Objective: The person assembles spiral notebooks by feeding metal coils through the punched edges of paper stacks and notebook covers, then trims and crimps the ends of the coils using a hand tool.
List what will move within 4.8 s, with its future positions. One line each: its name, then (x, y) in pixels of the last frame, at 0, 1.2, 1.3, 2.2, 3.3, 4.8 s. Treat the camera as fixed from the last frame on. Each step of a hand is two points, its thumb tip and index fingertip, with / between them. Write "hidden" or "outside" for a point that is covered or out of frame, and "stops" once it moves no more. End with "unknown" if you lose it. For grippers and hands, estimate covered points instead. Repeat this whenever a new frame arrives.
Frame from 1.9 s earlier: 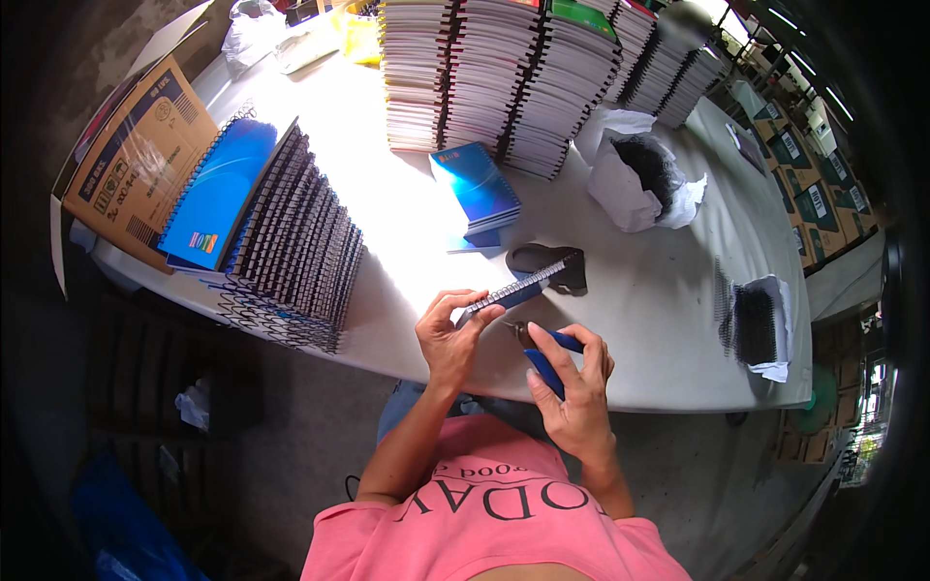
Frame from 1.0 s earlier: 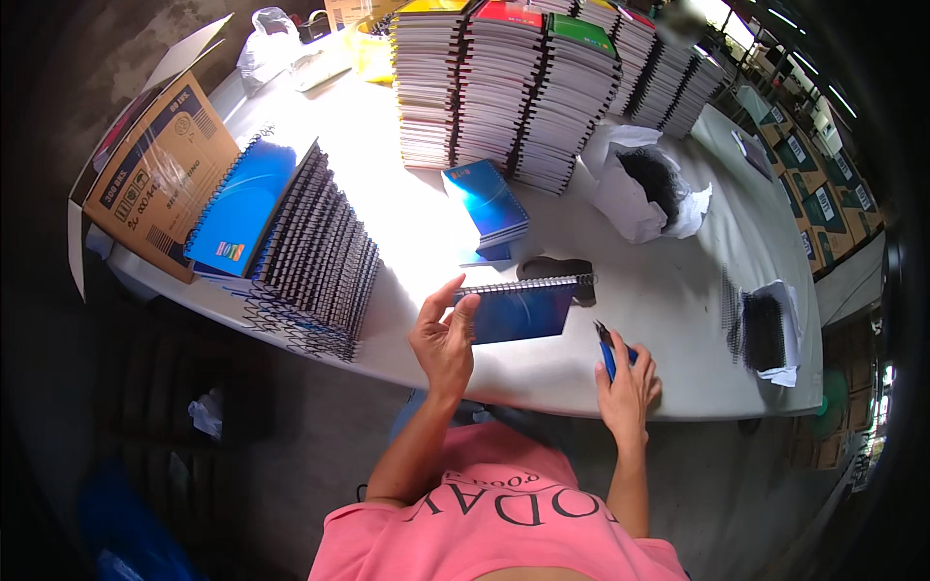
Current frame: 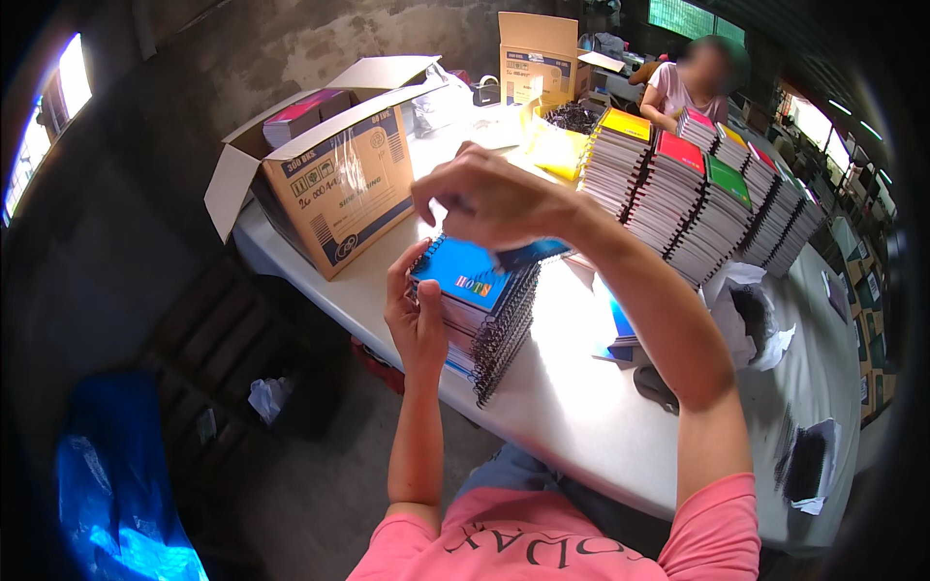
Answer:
blue spiral notebook: (526, 254) (480, 240) stops
blue spiral notebook: (620, 315) (626, 307) (628, 307) (624, 399) (609, 403) (602, 407)
black spiral coil: hidden hidden hidden hidden (798, 418) (659, 441)
left hand: (432, 279)/(416, 243) (428, 501)/(368, 422) (555, 483)/(516, 420) (626, 402)/(631, 385) (632, 425)/(619, 401) (627, 431)/(614, 404)
right hand: (458, 214)/(435, 215) (627, 321)/(651, 310) (630, 322)/(657, 307) (748, 413)/(772, 392) (801, 415)/(806, 408) (645, 439)/(642, 420)

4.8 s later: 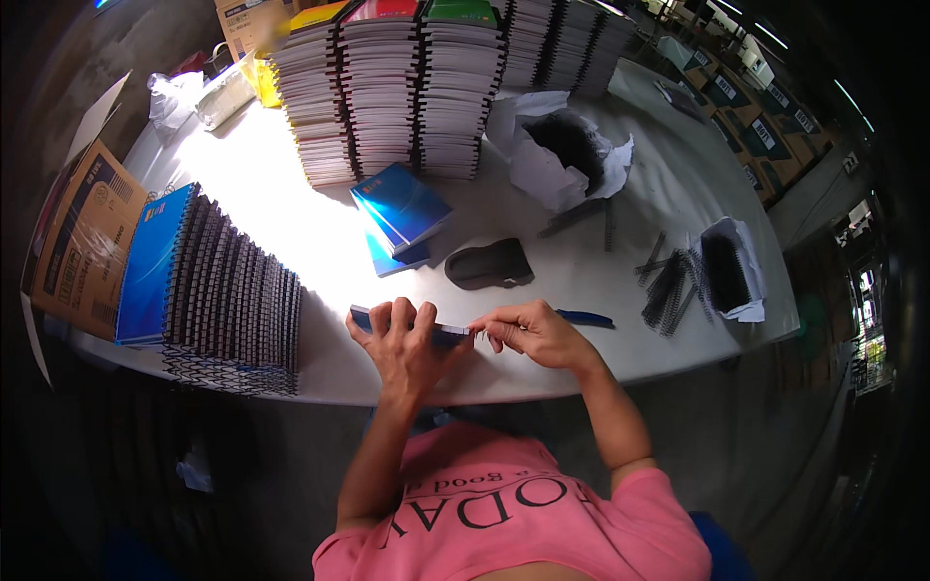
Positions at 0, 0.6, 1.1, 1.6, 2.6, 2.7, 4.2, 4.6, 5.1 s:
blue spiral notebook: (414, 328) (414, 334) (415, 332) (410, 339) (418, 342) (418, 341) (429, 320) (444, 298) (455, 300)
blue-handled cutting pliers: (581, 320) (581, 320) (581, 320) (581, 320) (581, 320) (581, 320) (581, 320) (561, 337) (466, 353)
black rubber sole: (488, 264) (488, 264) (488, 264) (488, 264) (510, 310) (494, 339) (465, 269) stops
black spiral coil: (501, 331) (514, 331) (523, 332) (460, 332) (493, 344) (488, 344) (442, 305) (446, 287) (458, 294)
left hand: (463, 334)/(428, 315) (439, 333)/(413, 314) (432, 327)/(410, 313) (424, 335)/(404, 325) (451, 348)/(418, 331) (450, 347)/(417, 332) (395, 310)/(384, 312) (432, 313)/(416, 307) (453, 313)/(430, 316)
right hand: (484, 338)/(467, 319) (453, 330)/(457, 312) (443, 327)/(451, 320) (448, 339)/(449, 325) (485, 324)/(467, 312) (483, 336)/(465, 325) (549, 312)/(566, 259) (542, 345)/(551, 315) (463, 366)/(459, 334)

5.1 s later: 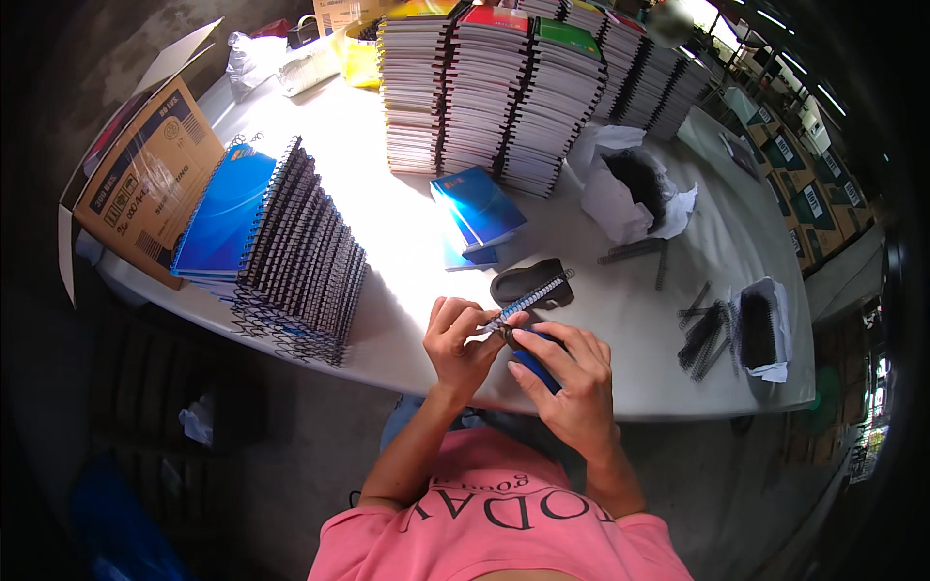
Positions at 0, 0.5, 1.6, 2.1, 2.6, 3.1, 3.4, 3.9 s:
blue spiral notebook: (520, 306) (502, 295) (237, 201) (228, 206) stops
blue spiral notebook: (478, 206) (478, 206) (478, 206) (480, 204) (480, 309) (476, 311) (471, 323) (473, 323)
blue-handled cutting pliers: (532, 356) (567, 362) hidden (621, 357) stops
black spiral coil: (526, 301) (505, 289) (201, 206) (196, 200) stops
black spiral coil: hidden hidden hidden hidden (665, 262) (680, 258) (636, 295) (540, 336)
left hand: (514, 319)/(493, 317) (496, 315)/(470, 313) (207, 260)/(196, 232) (177, 337)/(141, 325) (495, 317)/(490, 286) (524, 327)/(497, 303) (521, 336)/(493, 316) (522, 341)/(493, 318)
right hand: (519, 369)/(522, 338) (553, 367)/(561, 339) (298, 140)/(306, 107) (498, 213)/(523, 193) (570, 300)/(581, 261) (661, 266)/(676, 254) (616, 289)/(603, 278) (535, 339)/(523, 321)

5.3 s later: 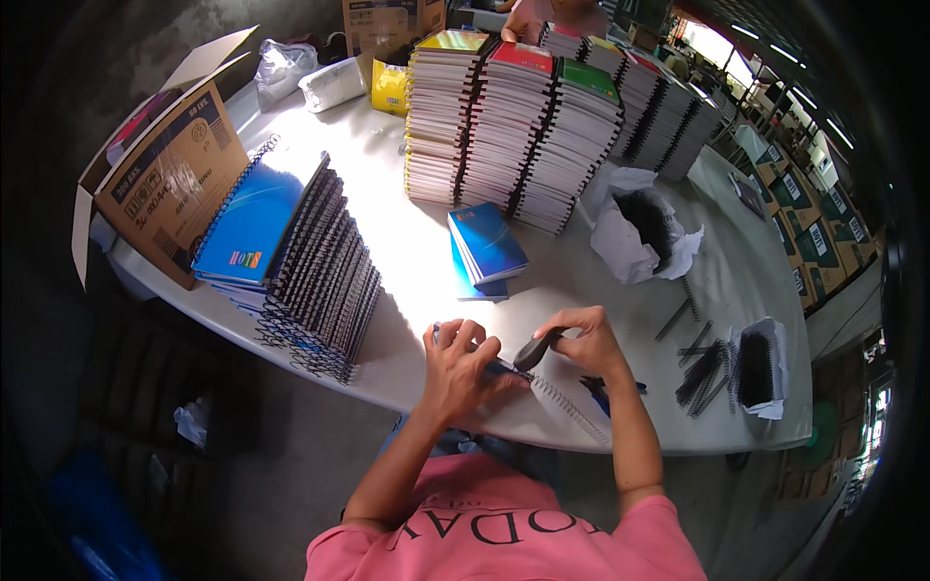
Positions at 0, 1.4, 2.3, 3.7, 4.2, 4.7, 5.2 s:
blue spiral notebook: (487, 359) (495, 347) (505, 369) (506, 345) (520, 322) (502, 325) (489, 330)
blue-handled cutting pliers: (606, 391) (606, 391) (606, 391) (618, 402) (537, 377) (566, 379) (620, 388)
black rubber sole: (536, 349) (529, 303) (547, 348) (540, 321) stops
black spiral coil: (564, 402) (513, 335) (551, 383) (517, 328) (530, 316) (509, 306) (507, 294)
left hand: (517, 384)/(488, 357) (502, 353)/(481, 333) (496, 372)/(462, 335) (484, 338)/(434, 291) (490, 344)/(431, 299) (469, 330)/(392, 291) (409, 372)/(377, 351)
right hand: (548, 352)/(538, 340) (541, 333)/(549, 305) (539, 349)/(530, 338) (605, 416)/(626, 390) (519, 398)/(527, 357) (554, 387)/(565, 354) (516, 337)/(542, 267)

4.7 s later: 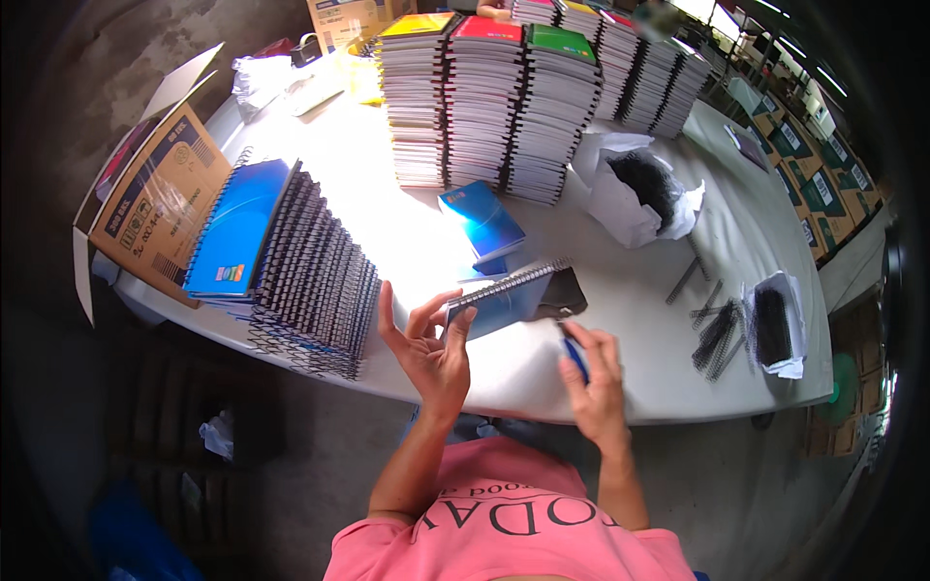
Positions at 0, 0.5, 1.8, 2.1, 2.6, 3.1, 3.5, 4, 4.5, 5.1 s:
blue spiral notebook: (503, 304) (483, 312) (239, 223) stops
blue spiral notebook: (481, 221) (481, 221) (481, 221) (492, 215) (495, 328) (488, 332) (486, 332) (485, 332) (489, 335) (493, 338)
blue-handled cutting pliers: (574, 353) (636, 354) stops
black spiral coil: (509, 283) (502, 270) (270, 224) stops
black spiral coil: (682, 280) (682, 280) (682, 280) (682, 280) (682, 280) (688, 258) (695, 282) (552, 343) (556, 343) (564, 347)
left hand: (469, 312)/(386, 282) (399, 364)/(363, 346) (154, 378)/(120, 353) (427, 410)/(344, 362) (510, 332)/(494, 313) (530, 345)/(496, 329) (533, 343)/(498, 325) (534, 352)/(509, 328) (539, 349)/(507, 328) (529, 350)/(509, 320)
right hand: (564, 362)/(573, 326) (512, 316)/(533, 240) (484, 205)/(512, 171) (511, 234)/(536, 208) (603, 306)/(617, 269) (694, 268)/(695, 263) (684, 288)/(679, 271) (559, 340)/(541, 332) (557, 342)/(540, 337) (562, 350)/(552, 343)

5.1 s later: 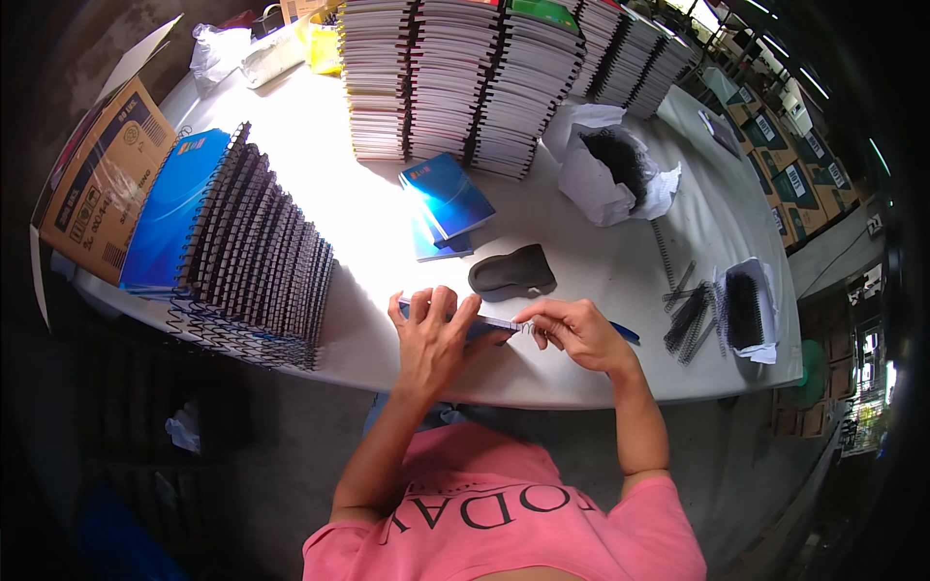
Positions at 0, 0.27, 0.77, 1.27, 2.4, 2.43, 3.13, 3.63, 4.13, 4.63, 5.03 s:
blue spiral notebook: (458, 321) (452, 318) (449, 325) (457, 326) (468, 312) (467, 311) (474, 305) (505, 292) (482, 303) (173, 174) (195, 201)
blue-handled cutting pliers: (619, 334) (619, 334) (619, 334) (619, 334) (619, 334) (619, 334) (512, 342) (515, 396) (608, 372) stops
black rubber sole: (511, 273) (506, 275) (506, 303) (506, 300) (493, 287) stops
black spiral coil: (533, 330) (545, 353) (549, 352) (535, 334) (486, 295) (486, 291) (500, 285) (517, 285) (489, 269) (103, 174) (136, 213)
left hand: (496, 332)/(474, 302) (490, 329)/(461, 309) (489, 338)/(457, 318) (478, 338)/(437, 314) (444, 306)/(420, 285) (444, 304)/(419, 281) (469, 320)/(455, 305) (490, 330)/(479, 323) (409, 305)/(401, 281) (103, 319)/(88, 279) (146, 273)/(127, 241)
right hand: (531, 333)/(520, 326) (533, 295)/(518, 268) (521, 312)/(502, 302) (512, 314)/(495, 297) (587, 323)/(597, 279) (588, 333)/(599, 291) (494, 364)/(493, 321) (528, 380)/(499, 365) (559, 332)/(579, 291) (204, 83)/(217, 53) (226, 124)/(228, 104)

